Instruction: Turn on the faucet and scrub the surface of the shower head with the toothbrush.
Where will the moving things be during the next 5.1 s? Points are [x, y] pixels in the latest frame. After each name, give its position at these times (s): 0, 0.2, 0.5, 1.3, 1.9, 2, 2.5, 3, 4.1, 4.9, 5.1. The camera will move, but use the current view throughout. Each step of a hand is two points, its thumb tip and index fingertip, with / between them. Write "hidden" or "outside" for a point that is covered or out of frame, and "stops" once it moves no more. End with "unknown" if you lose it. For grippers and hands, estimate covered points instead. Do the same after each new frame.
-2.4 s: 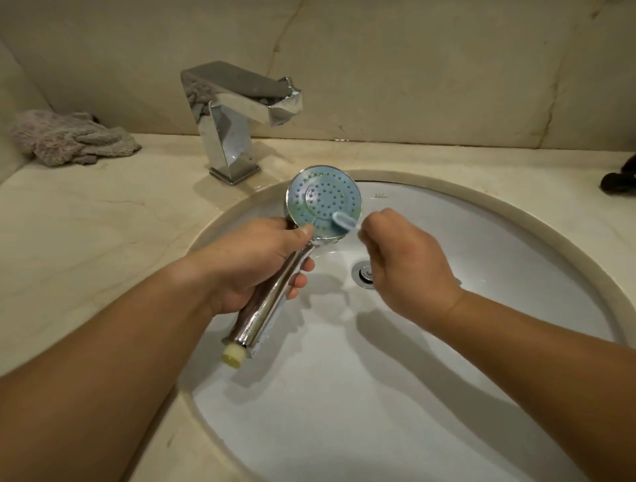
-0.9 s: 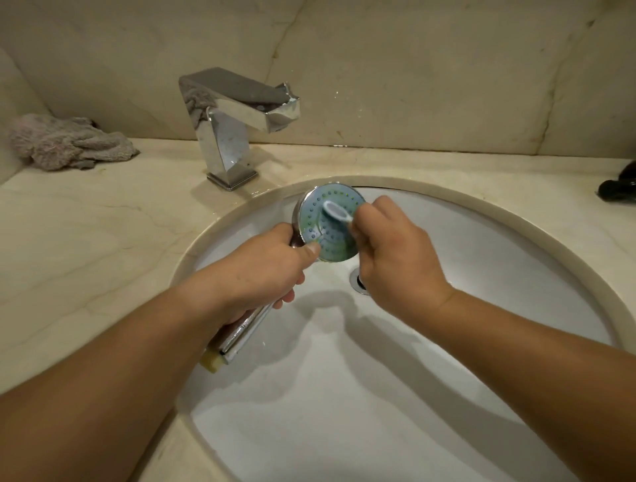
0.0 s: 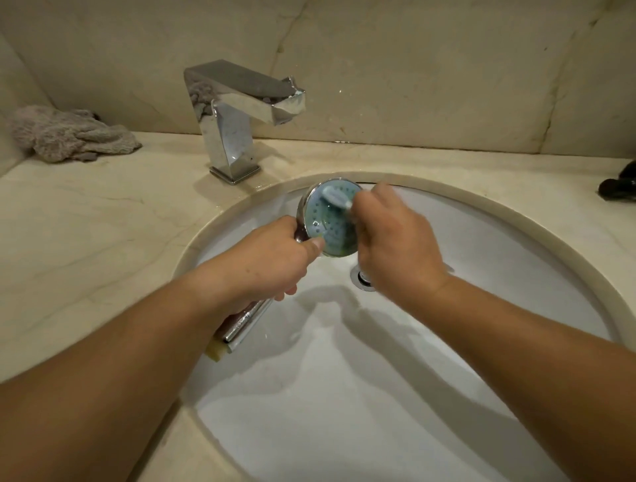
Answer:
white toothbrush with green bristles: [346, 203] [367, 190] [359, 198] [357, 191] [342, 213] [345, 208] [366, 201] [359, 209] [358, 191] [341, 204] [361, 188]
left hand: [321, 234]/[315, 242] [318, 230]/[314, 239] [317, 230]/[314, 238] [321, 231]/[316, 239] [319, 230]/[316, 238] [318, 225]/[318, 234] [308, 222]/[314, 240] [310, 222]/[315, 236] [323, 229]/[318, 238] [321, 237]/[316, 248] [319, 234]/[315, 243]
right hand: [360, 229]/[355, 218] [380, 212]/[375, 212] [376, 210]/[374, 214] [369, 212]/[365, 210] [362, 230]/[355, 222] [367, 227]/[359, 222] [379, 227]/[374, 225] [375, 226]/[370, 224] [374, 221]/[367, 214] [362, 225]/[354, 213] [376, 212]/[371, 206]

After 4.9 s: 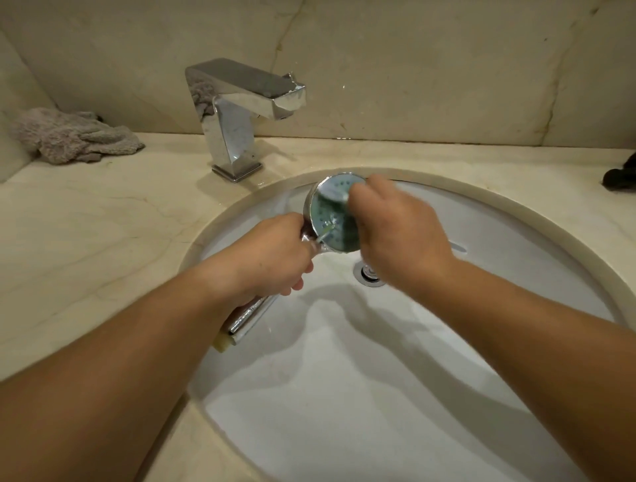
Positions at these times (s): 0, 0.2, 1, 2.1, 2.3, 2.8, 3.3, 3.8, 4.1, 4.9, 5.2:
chrome shower head with blue face: [327, 234] [327, 226] [316, 217] [315, 226] [318, 227] [323, 230] [315, 233] [290, 235] [291, 231] stops
white toothbrush with green bristles: [343, 199] [362, 182] [349, 227] [338, 83] [327, 73] [326, 70] [336, 72] [311, 219] [306, 220] [306, 205] [304, 210]
left hand: [323, 232]/[318, 244] [322, 229]/[317, 238] [309, 226]/[317, 231] [297, 237]/[302, 248] [297, 239]/[300, 248] [297, 244]/[306, 248] [296, 244]/[303, 256] [274, 245]/[289, 251] [278, 230]/[291, 234] [281, 230]/[290, 235] [277, 229]/[286, 230]
right hand: [364, 220]/[356, 207] [378, 206]/[373, 199] [377, 231]/[367, 232] [304, 89]/[297, 98] [305, 86]/[295, 87] [307, 76]/[298, 79] [311, 72]/[309, 85] [326, 226]/[327, 229] [329, 230]/[325, 231] [322, 219]/[323, 219] [326, 218]/[325, 219]

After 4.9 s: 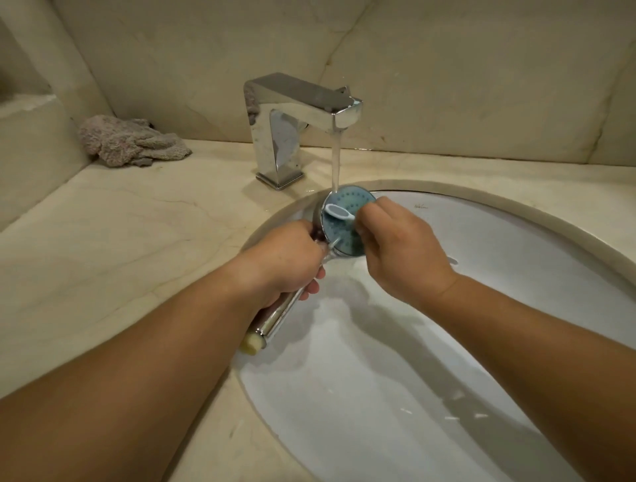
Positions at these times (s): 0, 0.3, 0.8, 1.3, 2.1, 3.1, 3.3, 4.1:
chrome shower head with blue face: [337, 241] [333, 238] [335, 239] [332, 237] [319, 234] [322, 238] [335, 235] [339, 237]
white toothbrush with green bristles: [349, 216] [346, 220] [348, 218] [353, 203] [365, 225] [356, 225] [369, 203] [348, 214]
left hand: [322, 239]/[329, 244] [318, 238]/[325, 239] [319, 237]/[325, 240] [316, 236]/[325, 240] [303, 235]/[322, 222] [308, 238]/[323, 235] [318, 238]/[330, 244] [324, 235]/[334, 237]
right hand: [364, 229]/[365, 229] [368, 229]/[367, 229] [369, 230]/[365, 231] [372, 218]/[368, 224] [380, 244]/[376, 249] [373, 230]/[371, 240] [385, 217]/[381, 225] [367, 234]/[360, 230]

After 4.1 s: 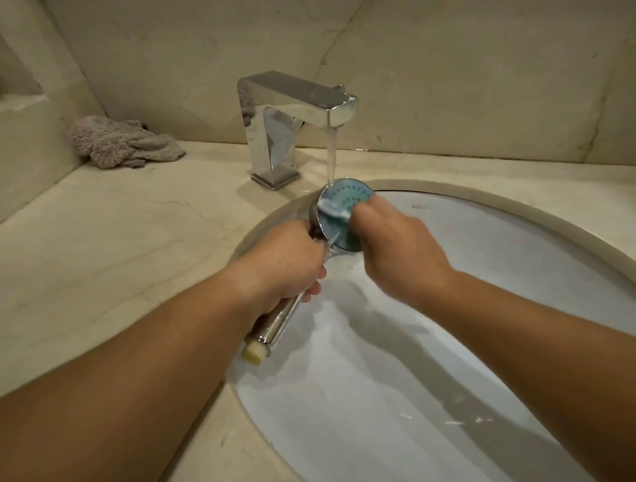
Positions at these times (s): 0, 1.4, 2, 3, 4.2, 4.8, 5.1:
chrome shower head with blue face: [335, 238] [318, 224] [335, 233] [341, 239] stops
white toothbrush with green bristles: [344, 214] [364, 204] [357, 201] [344, 207] [346, 191] [371, 182] [362, 192]
left hand: [320, 235]/[330, 238] [310, 232]/[321, 222] [330, 196]/[348, 218] [322, 190]/[354, 199] [318, 191]/[349, 196] [320, 190]/[347, 198] [313, 186]/[345, 197]
right hand: [364, 234]/[357, 230] [379, 217]/[379, 225] [362, 205]/[359, 213] [347, 210]/[354, 212] [351, 193]/[354, 196] [372, 184]/[373, 184] [369, 194]/[370, 191]

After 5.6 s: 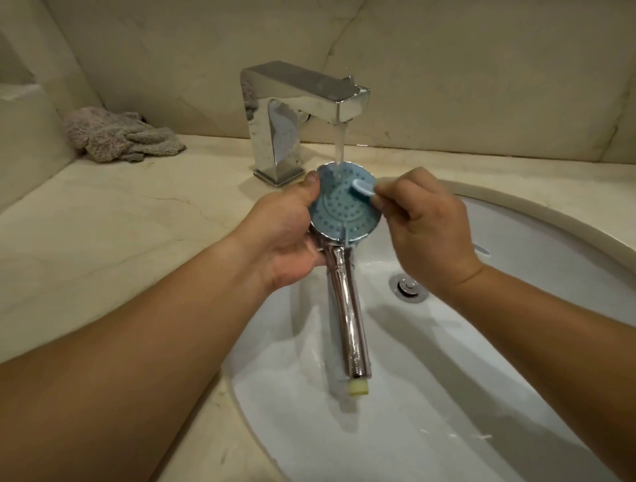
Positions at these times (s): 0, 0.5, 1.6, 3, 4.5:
white toothbrush with green bristles: [370, 192] [366, 193] [378, 184] [356, 207] [360, 201]
left hand: [313, 180]/[340, 187] [342, 185]/[343, 180] [333, 194]/[332, 183] [323, 181]/[346, 186] [320, 182]/[349, 190]
right hand: [377, 195]/[378, 194] [372, 195]/[379, 198] [387, 191]/[390, 201] [371, 215]/[373, 217] [375, 208]/[372, 209]

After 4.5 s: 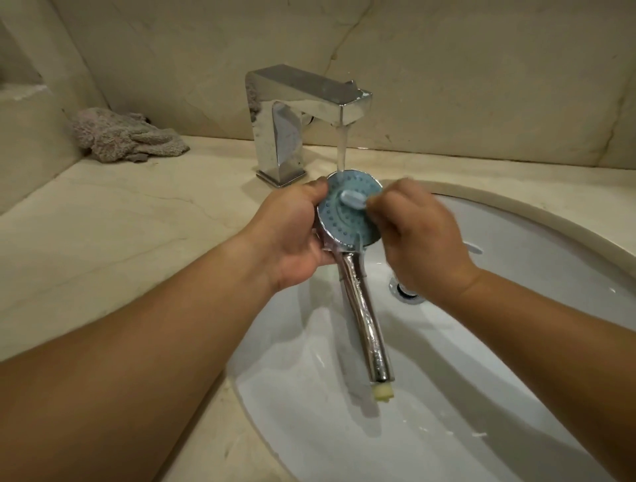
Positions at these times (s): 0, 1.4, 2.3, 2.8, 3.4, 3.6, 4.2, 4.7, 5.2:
chrome shower head with blue face: [348, 238] [341, 237] [340, 231] [340, 228] [348, 233] [348, 232] [346, 236] [343, 234] [339, 225]
white toothbrush with green bristles: [362, 203] [346, 222] [364, 221] [366, 207] [372, 178] [374, 174] [349, 212] [367, 203] [370, 209]
left hand: [322, 183]/[351, 191] [312, 179]/[339, 182] [304, 176]/[329, 176] [307, 177]/[331, 175] [322, 179]/[341, 182] [324, 179]/[344, 183] [320, 179]/[344, 185] [312, 177]/[337, 181] [301, 174]/[323, 173]
right hand: [376, 210]/[373, 210] [374, 227]/[364, 226] [385, 220]/[380, 220] [386, 214]/[381, 217] [381, 184]/[381, 192] [384, 182]/[384, 190] [370, 221]/[362, 219] [384, 209]/[379, 214] [387, 214]/[384, 217]

